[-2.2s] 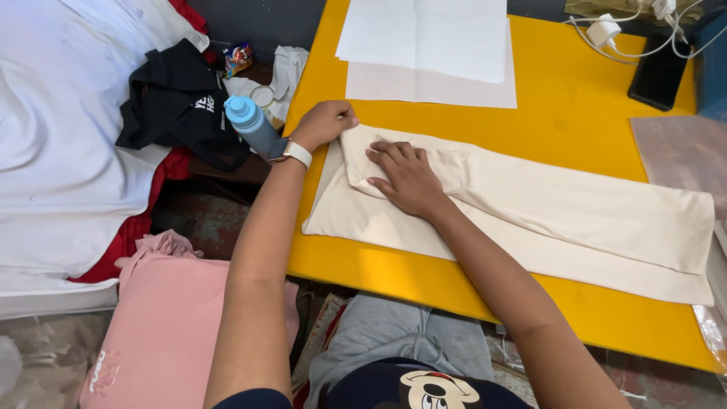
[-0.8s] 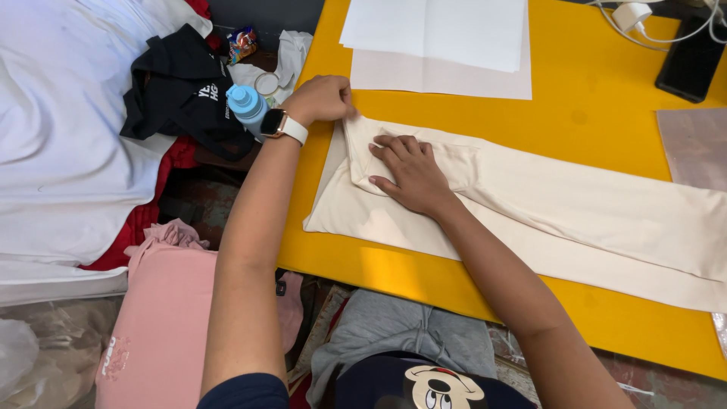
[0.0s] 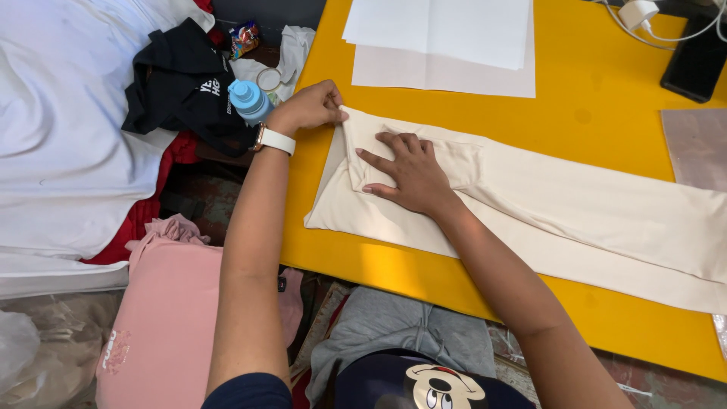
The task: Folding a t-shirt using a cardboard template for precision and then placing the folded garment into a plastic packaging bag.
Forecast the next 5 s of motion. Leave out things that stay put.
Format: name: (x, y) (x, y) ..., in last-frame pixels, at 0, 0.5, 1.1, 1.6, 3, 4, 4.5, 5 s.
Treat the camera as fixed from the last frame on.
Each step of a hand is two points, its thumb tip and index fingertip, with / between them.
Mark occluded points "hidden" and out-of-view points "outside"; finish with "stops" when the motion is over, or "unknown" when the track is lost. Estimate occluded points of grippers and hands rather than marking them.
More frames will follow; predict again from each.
cream t-shirt: (517, 210) (519, 212) (513, 213) (473, 197) (344, 165) (501, 199) stops
left hand: (341, 114)/(338, 108) (333, 107)/(319, 112) (333, 171)/(314, 154) (378, 165)/(370, 135) (365, 184)/(365, 165) (458, 139)/(439, 136) (442, 134)/(448, 126) (424, 147)/(416, 128)
right hand: (362, 188)/(359, 152) (361, 192)/(357, 155) (361, 190)/(358, 153) (574, 210)/(585, 179) (441, 138)/(443, 128) (550, 135)/(556, 134) (553, 137)/(551, 127) (573, 147)/(571, 148)

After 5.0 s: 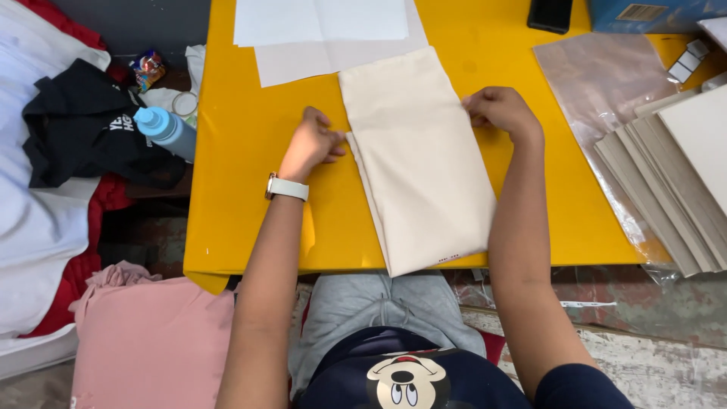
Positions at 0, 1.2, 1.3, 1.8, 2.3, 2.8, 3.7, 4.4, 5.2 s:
cream t-shirt: (418, 161) (414, 161) (414, 160) (416, 163) (454, 69) (451, 157) (451, 150) (448, 150) (435, 145)
left hand: (337, 133)/(326, 117) (347, 120)/(343, 117) (348, 118)/(345, 118) (352, 112)/(339, 114) (377, 71)/(348, 68) (417, 238)/(429, 215) (425, 189)/(422, 188) (436, 251)/(450, 236) (516, 190)/(508, 184)
right hand: (467, 101)/(468, 102) (451, 95)/(456, 97) (450, 96)/(456, 97) (459, 96)/(465, 92) (573, 54)/(603, 52) (464, 245)/(456, 234) (419, 212)/(421, 200) (466, 209)/(460, 203) (522, 191)/(519, 194)

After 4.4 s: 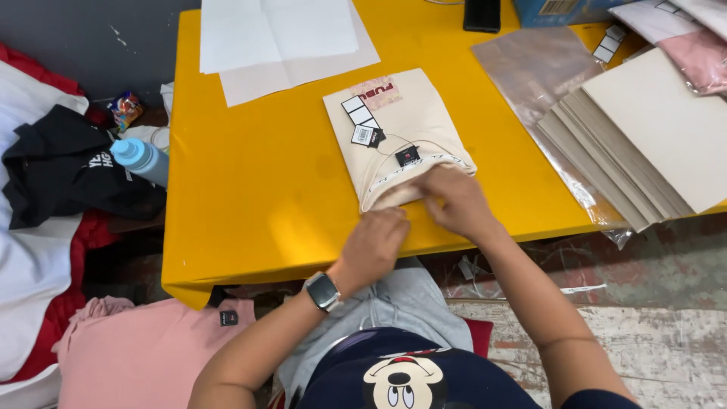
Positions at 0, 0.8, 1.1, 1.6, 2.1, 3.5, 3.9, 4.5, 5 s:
cream t-shirt: (398, 136) (391, 138) (394, 138) (396, 139) (392, 133) (392, 136) (423, 155) (430, 157) (455, 190)
white tissue paper sheet: (301, 72) (301, 72) (301, 72) (301, 72) (301, 72) (301, 72) (301, 72) (300, 58) (310, 154)
left hand: (399, 229)/(411, 215) (471, 170)/(464, 167) (464, 178)/(457, 183) (442, 192)/(448, 179) (372, 209)/(370, 211) (407, 195)/(413, 170) (452, 213)/(455, 205) (331, 89)/(322, 63) (334, 213)/(340, 189)
right hand: (424, 190)/(418, 184) (474, 168)/(471, 170) (478, 174)/(482, 163) (477, 183)/(473, 185) (380, 204)/(381, 199) (455, 206)/(448, 199) (457, 177)/(466, 161) (457, 181)/(469, 160) (498, 190)/(490, 168)

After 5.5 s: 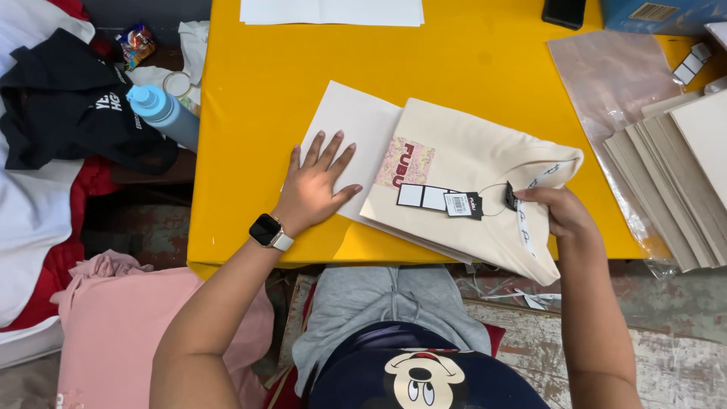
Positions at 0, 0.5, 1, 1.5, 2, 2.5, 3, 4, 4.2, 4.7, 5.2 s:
cream t-shirt: (471, 187) (466, 186) (458, 193) (464, 196) (448, 201) (444, 204) (443, 202) (453, 208) stops
white tissue paper sheet: (361, 142) (360, 145) (363, 149) (418, 178) (426, 151) (429, 149) (431, 149) (452, 157) (441, 158) stops
clear plastic bag: (608, 85) (608, 85) (608, 85) (608, 85) (608, 85) (608, 85) (608, 85) (636, 68) (602, 54) outside (398, 14)
left hand: (360, 187)/(353, 149) (355, 181)/(349, 143) (334, 166)/(324, 150) (445, 227)/(445, 226) (395, 216)/(423, 191) (424, 180)/(430, 157) (441, 177)/(425, 140) (448, 174)/(436, 132) (448, 126)/(442, 83) (412, 22)/(394, 9) (408, 95)/(408, 80)
right hand: (518, 194)/(510, 180) (506, 198)/(517, 184) (458, 214)/(469, 195) (445, 196)/(453, 180) (526, 223)/(537, 210) (465, 207)/(463, 178) (429, 157)/(427, 121) (571, 62)/(574, 65) (534, 51)/(539, 53) outside (448, 71)/(431, 46)

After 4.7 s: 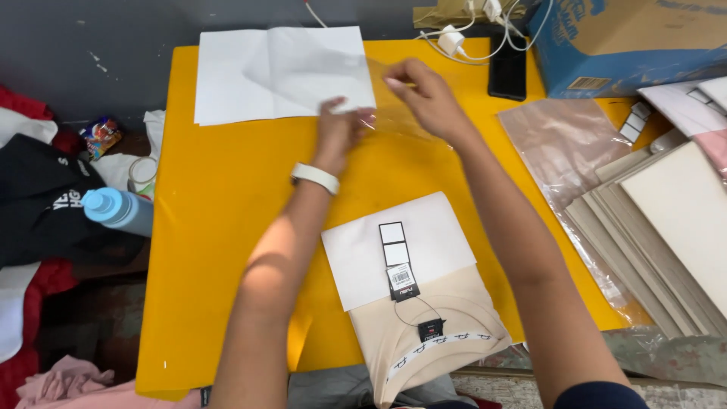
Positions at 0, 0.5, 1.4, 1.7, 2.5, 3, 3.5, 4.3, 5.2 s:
cream t-shirt: (415, 298) (415, 298) (415, 298) (415, 298) (413, 299) (411, 304) (410, 305) (405, 315) (408, 268)
white tissue paper sheet: (398, 250) (398, 250) (398, 250) (398, 250) (391, 251) (390, 259) (387, 262) (389, 271) (393, 239)
clear plastic bag: (352, 91) (343, 113) (331, 140) (346, 139) (389, 179) (364, 205) (360, 205) (365, 244) (394, 257)
left hand: (361, 114)/(343, 102) (365, 181)/(364, 167) (328, 163)/(334, 161) (346, 193)/(353, 185) (317, 218)/(323, 220) (325, 278)/(333, 278) (307, 251)/(312, 252) (365, 342)/(368, 324) (438, 365)/(447, 332)
right hand: (388, 87)/(386, 87) (398, 165)/(379, 140) (393, 150)/(393, 149) (411, 164)/(412, 161) (428, 258)/(415, 230) (433, 262)/(417, 239) (425, 258)/(406, 237) (471, 371)/(454, 289) (501, 311)/(519, 298)

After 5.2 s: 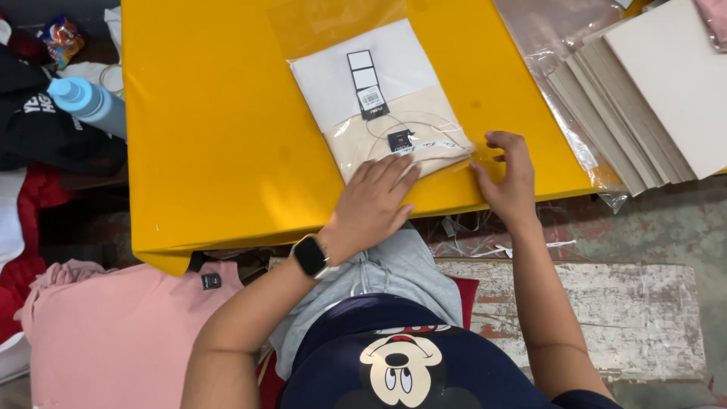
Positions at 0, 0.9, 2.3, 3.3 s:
white tissue paper sheet: (363, 75) (365, 74) (365, 74) (353, 56)
clear plastic bag: (361, 77) (369, 79) (368, 79) (381, 122)
left hand: (411, 203)/(419, 169) (445, 190)/(451, 132) (434, 175)/(459, 146) (452, 232)/(485, 201)
right hand: (474, 163)/(490, 143) (471, 155)/(473, 164) (467, 167)/(463, 166) (448, 184)/(431, 158)

